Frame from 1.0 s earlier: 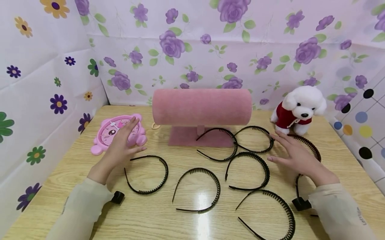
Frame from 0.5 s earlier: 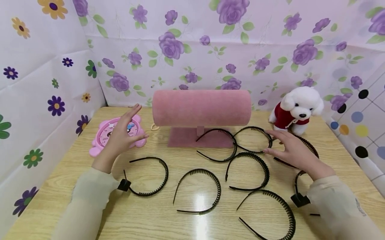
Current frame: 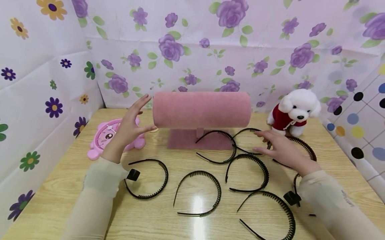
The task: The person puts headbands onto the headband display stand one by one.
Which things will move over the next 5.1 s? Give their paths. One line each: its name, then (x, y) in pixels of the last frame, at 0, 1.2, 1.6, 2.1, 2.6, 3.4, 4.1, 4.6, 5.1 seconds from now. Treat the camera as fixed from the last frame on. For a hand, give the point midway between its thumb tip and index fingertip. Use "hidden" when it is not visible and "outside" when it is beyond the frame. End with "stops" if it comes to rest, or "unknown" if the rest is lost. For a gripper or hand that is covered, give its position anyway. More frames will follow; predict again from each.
black toothed headband: (217, 147) (217, 147) (217, 148) (217, 147) (223, 147) (249, 145) (262, 122) (255, 109) (249, 108)
right hand: (249, 140) (230, 139) (229, 140) (229, 139) (234, 135) (255, 127) (265, 107) (253, 96) (244, 96)

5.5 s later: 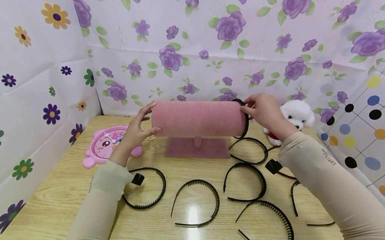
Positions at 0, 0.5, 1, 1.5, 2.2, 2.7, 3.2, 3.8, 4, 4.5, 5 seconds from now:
black toothed headband: (244, 117) (244, 117) (244, 117) (244, 118) (234, 120) (227, 119) (218, 119) (208, 119) (205, 119) (194, 120) (185, 119)
right hand: (238, 107) (238, 108) (239, 112) (236, 117) (227, 114) (221, 114) (212, 113) (202, 112) (199, 112) (189, 112) (180, 111)

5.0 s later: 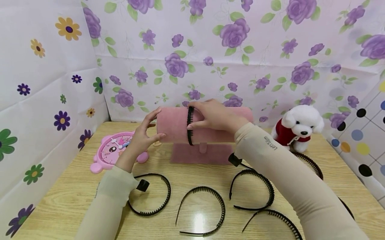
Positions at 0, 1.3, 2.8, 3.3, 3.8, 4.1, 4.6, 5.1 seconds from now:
black toothed headband: (190, 125) (173, 125) stops
right hand: (185, 116) (169, 117) (191, 126) (200, 144) (205, 163) (208, 171) (210, 183) (211, 190)

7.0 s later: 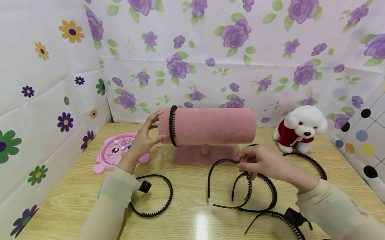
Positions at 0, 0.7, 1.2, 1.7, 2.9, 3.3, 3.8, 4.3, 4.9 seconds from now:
dark toothed headband: (230, 183) (263, 168) (272, 151) (272, 136) (254, 123) (253, 125) (253, 126) (248, 126) (247, 126)
right hand: (233, 164) (262, 150) (271, 136) (267, 120) (247, 113) (244, 114) (241, 113) (240, 113) (243, 115)

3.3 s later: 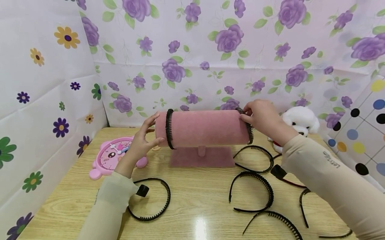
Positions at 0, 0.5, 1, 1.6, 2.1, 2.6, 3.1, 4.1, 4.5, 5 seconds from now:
dark toothed headband: (247, 126) (247, 127) (243, 127) (241, 127) (241, 127) (239, 128) (232, 129) (215, 130) (210, 131) (203, 131)
right hand: (239, 116) (236, 114) (235, 114) (238, 116) (234, 127) (232, 124) (225, 123) (208, 122) (203, 121) (197, 121)

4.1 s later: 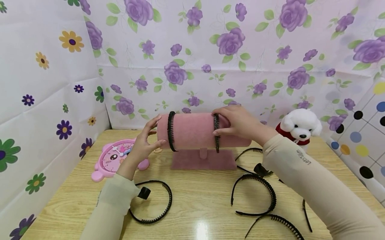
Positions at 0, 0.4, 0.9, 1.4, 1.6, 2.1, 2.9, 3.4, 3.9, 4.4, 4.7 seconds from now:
dark toothed headband: (217, 132) (212, 133) (205, 133) (199, 133) (198, 133) (190, 132) (182, 133) stops
right hand: (210, 124) (204, 123) (199, 123) (193, 122) (191, 124) (183, 125) (176, 125) (176, 124) (184, 123) (203, 128) (216, 135)

